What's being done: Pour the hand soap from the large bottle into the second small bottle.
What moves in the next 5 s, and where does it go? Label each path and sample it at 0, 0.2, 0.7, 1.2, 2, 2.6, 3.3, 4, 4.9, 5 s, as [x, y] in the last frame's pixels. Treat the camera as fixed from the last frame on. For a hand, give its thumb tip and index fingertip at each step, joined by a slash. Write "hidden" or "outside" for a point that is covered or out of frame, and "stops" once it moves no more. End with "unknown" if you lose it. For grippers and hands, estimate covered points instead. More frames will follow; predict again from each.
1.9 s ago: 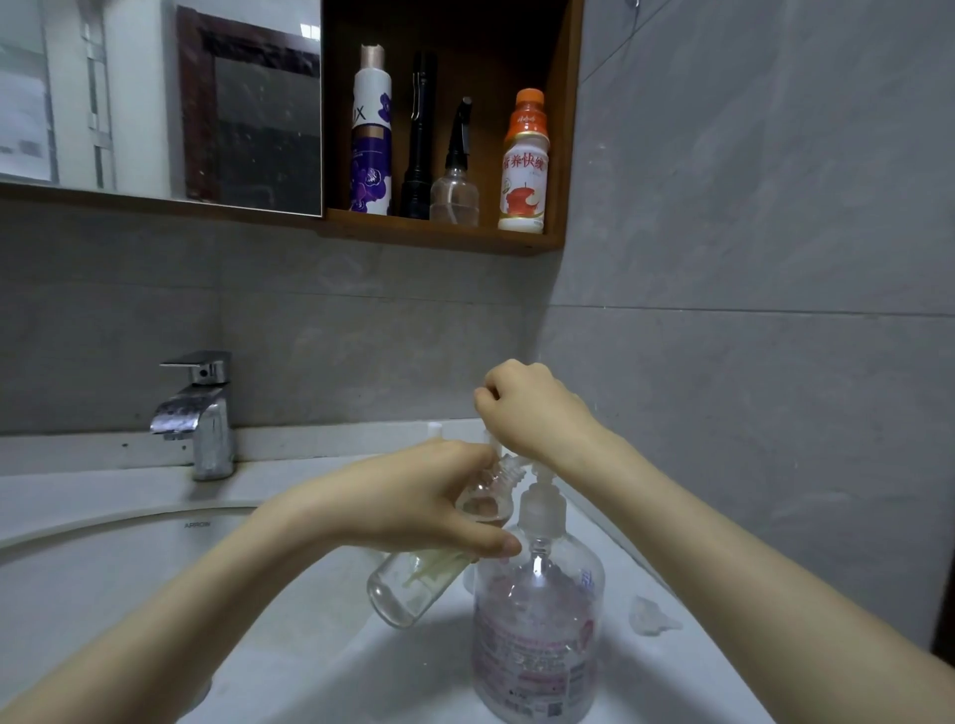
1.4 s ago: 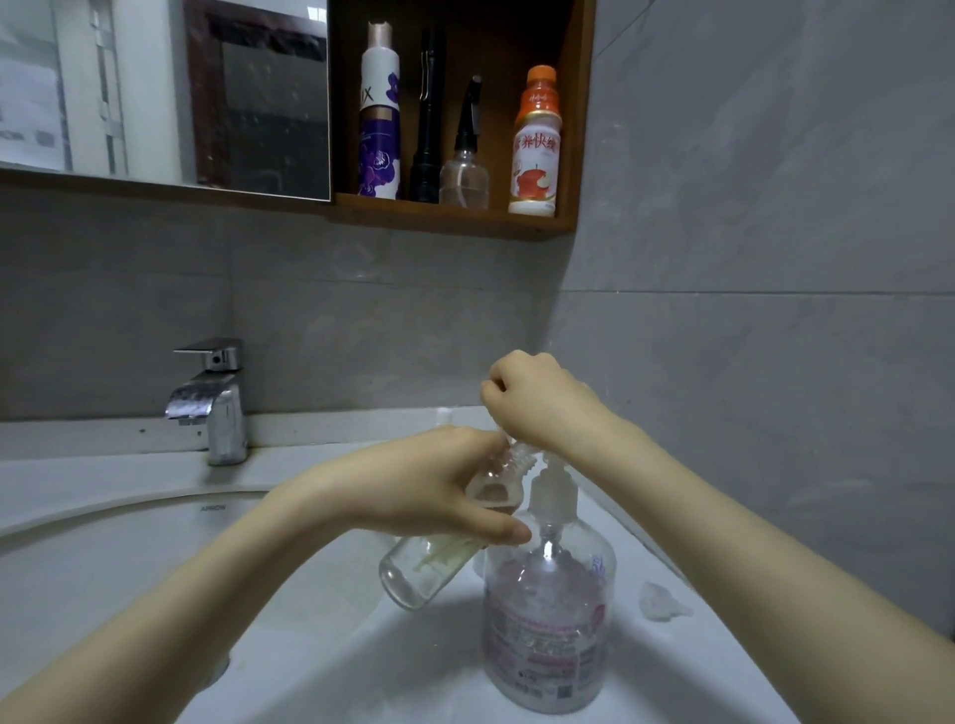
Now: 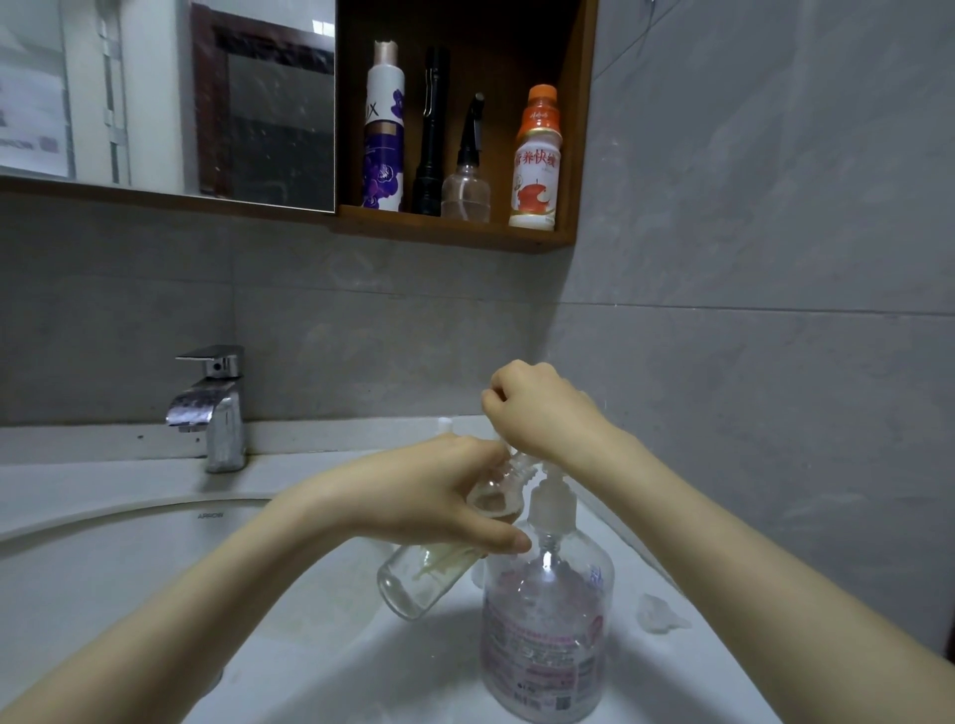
small clear squeeze bottle: [449, 548] [450, 549] [449, 547] [447, 555] [448, 548] [449, 565] [440, 581] [434, 531] [454, 548] [455, 548]
large hand soap pump bottle: [546, 615] [546, 616] [546, 614] [547, 619] [547, 615] [548, 608] [549, 612] [563, 620] stops
left hand: [534, 540]/[487, 500] [534, 540]/[485, 499] [537, 538]/[489, 501] [531, 547]/[486, 511] [533, 534]/[486, 499] [520, 539]/[488, 513] [506, 537]/[489, 514] [522, 485]/[493, 470] [528, 499]/[502, 485] [530, 502]/[499, 484]
right hand: [496, 382]/[513, 403] [499, 381]/[515, 400] [485, 380]/[511, 406] [494, 398]/[514, 417] [495, 381]/[515, 403] [500, 386]/[516, 405] [501, 368]/[528, 387] [533, 424]/[520, 450] [560, 452]/[543, 444] [568, 438]/[540, 443]

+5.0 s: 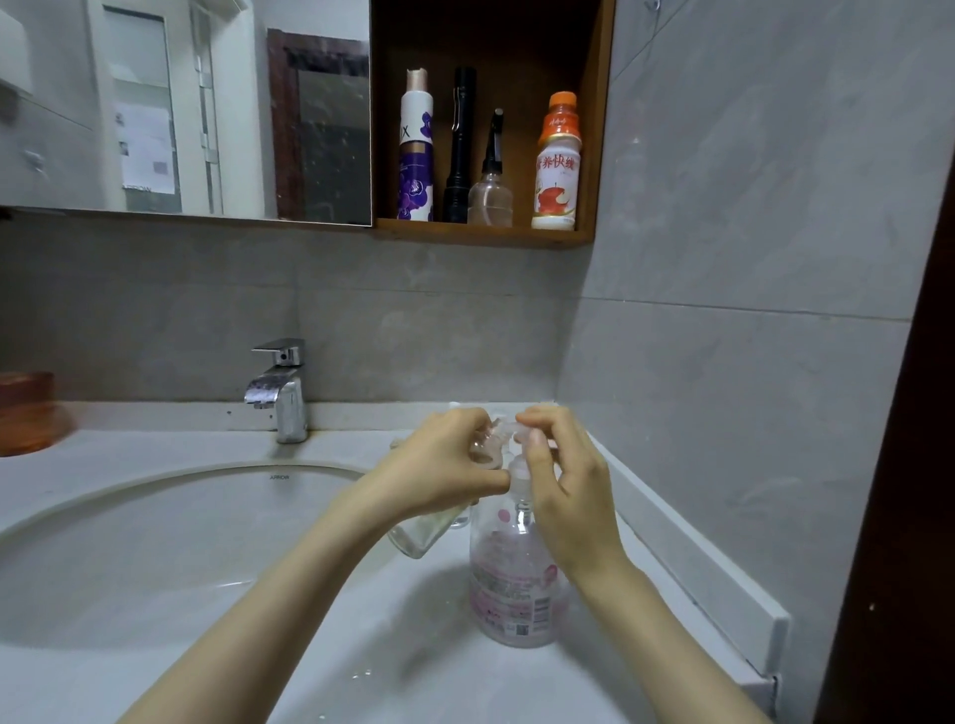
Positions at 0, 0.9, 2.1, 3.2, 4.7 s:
small clear squeeze bottle: [442, 505] [446, 520] [445, 525] [444, 527] [441, 517]
left hand: [505, 473]/[479, 457] [502, 481]/[488, 472] stops
right hand: [533, 422]/[512, 426] [538, 439]/[514, 432] [518, 433]/[517, 452] [538, 422]/[514, 440] [518, 422]/[520, 444]

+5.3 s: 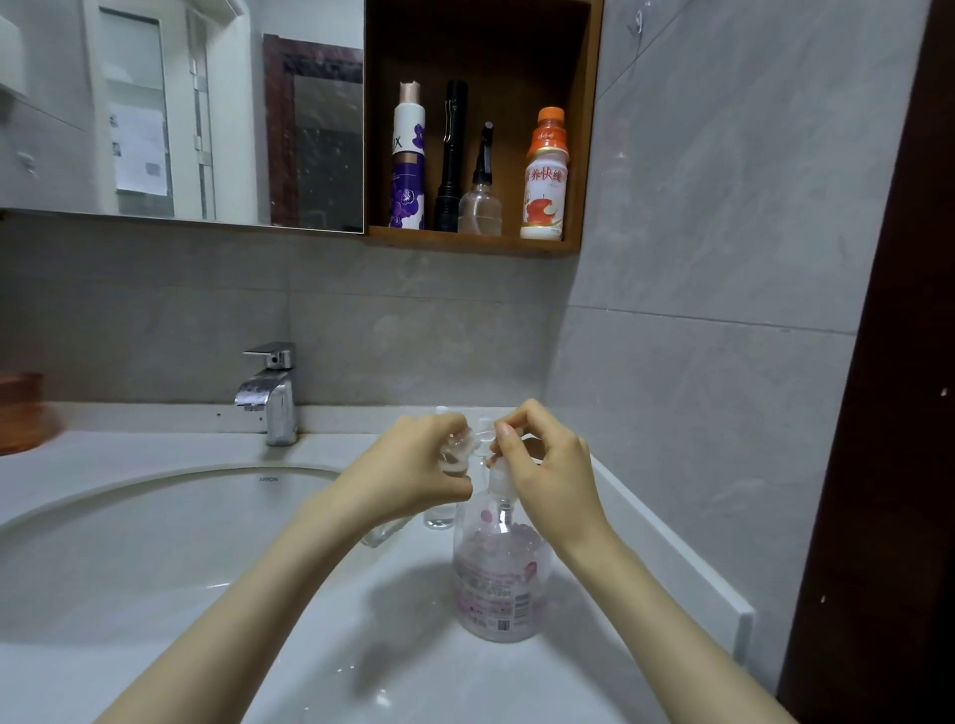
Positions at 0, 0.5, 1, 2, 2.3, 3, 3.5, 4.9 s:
small clear squeeze bottle: [421, 491] [470, 458] [473, 456] [470, 458] [471, 460] [473, 453] [473, 458] [472, 461]
left hand: [460, 476]/[446, 461] [482, 476]/[475, 464] [480, 476]/[475, 463] [485, 474]/[467, 470] [488, 481]/[466, 468] [489, 473]/[472, 463] [486, 486]/[497, 474] [480, 480]/[474, 471]
right hand: [500, 425]/[500, 448] [517, 439]/[490, 435] [516, 432]/[493, 443] [500, 436]/[476, 456] [502, 436]/[484, 468] [500, 428]/[471, 444] [484, 428]/[464, 452] [500, 434]/[484, 445]

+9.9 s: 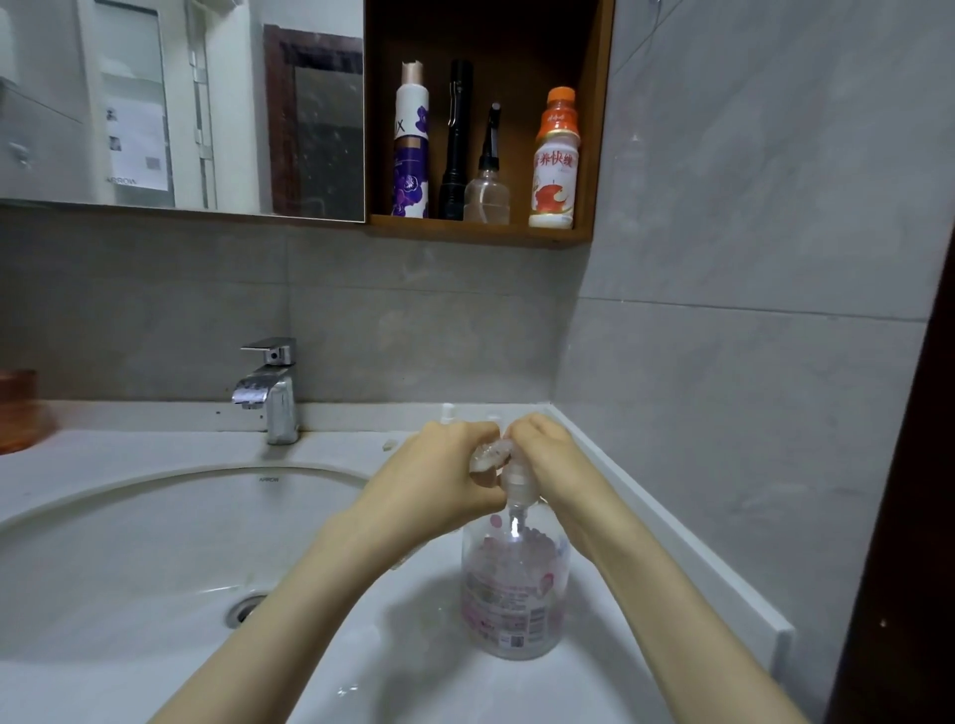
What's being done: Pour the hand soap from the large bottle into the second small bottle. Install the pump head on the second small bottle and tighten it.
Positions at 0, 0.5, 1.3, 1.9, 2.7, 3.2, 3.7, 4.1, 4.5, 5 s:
small clear squeeze bottle: [482, 463] [433, 509] [492, 451] [437, 528] [402, 639] stops
white pointed nozzle cap: hidden [636, 590] [636, 590] [636, 590] [611, 516] [591, 458] [406, 522] [409, 527] stops
left hand: [499, 480]/[486, 478] [485, 482]/[518, 456] [485, 469]/[475, 469] [493, 491]/[467, 478] [459, 588]/[439, 521] [450, 599]/[436, 536] [454, 596]/[445, 518] [456, 597]/[440, 535] [452, 600]/[438, 525] [454, 604]/[439, 543]
right hand: [514, 435]/[498, 446] [515, 400]/[499, 400] [500, 419]/[482, 408] [520, 395]/[499, 397] [617, 569]/[599, 547] [583, 441]/[567, 429] [417, 507]/[387, 520] [397, 532]/[386, 508] [386, 515]/[425, 517] [395, 538]/[404, 521]

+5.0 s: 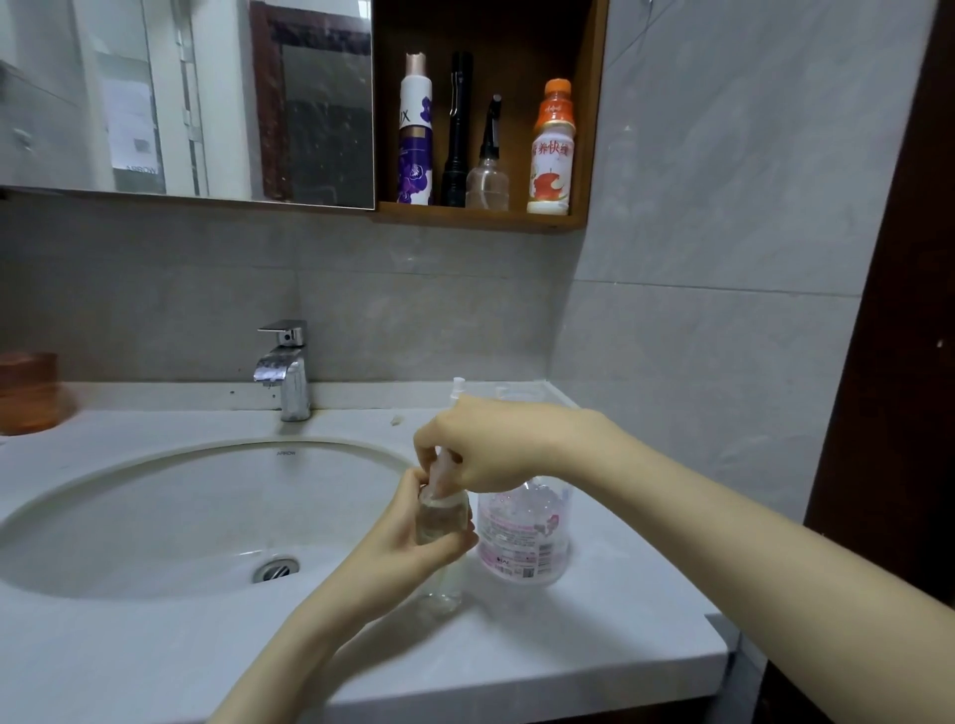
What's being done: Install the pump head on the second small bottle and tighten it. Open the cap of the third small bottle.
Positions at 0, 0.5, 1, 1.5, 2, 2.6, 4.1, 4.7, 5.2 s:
small clear squeeze bottle: [442, 548] [446, 547] [536, 343] [573, 432] [567, 440] [562, 457] stops
white pointed nozzle cap: [442, 475] [446, 465] [560, 241] [567, 353] [571, 403] hidden hidden hidden [563, 403]
small clear spray bottle: [505, 429] [505, 429] [505, 429] [505, 429] [505, 429] hidden [426, 518] stops
white spray pump head: [505, 401] [505, 401] [505, 401] [505, 401] [505, 401] [499, 401] [418, 456] [421, 460] [484, 365]
left hand: [476, 537]/[459, 492] [475, 518]/[455, 486] [502, 390]/[495, 389] [559, 487]/[536, 440] [546, 475]/[532, 428] [556, 479]/[535, 428] [461, 505]/[454, 495] [466, 506]/[453, 498] [458, 509]/[453, 498]
right hand: [426, 484]/[431, 472] [433, 473]/[443, 464] [528, 253]/[534, 233] [574, 376]/[565, 376] [574, 401]/[570, 399] [495, 421]/[502, 413] [422, 471]/[413, 459] [426, 466]/[430, 456] [490, 357]/[487, 355]

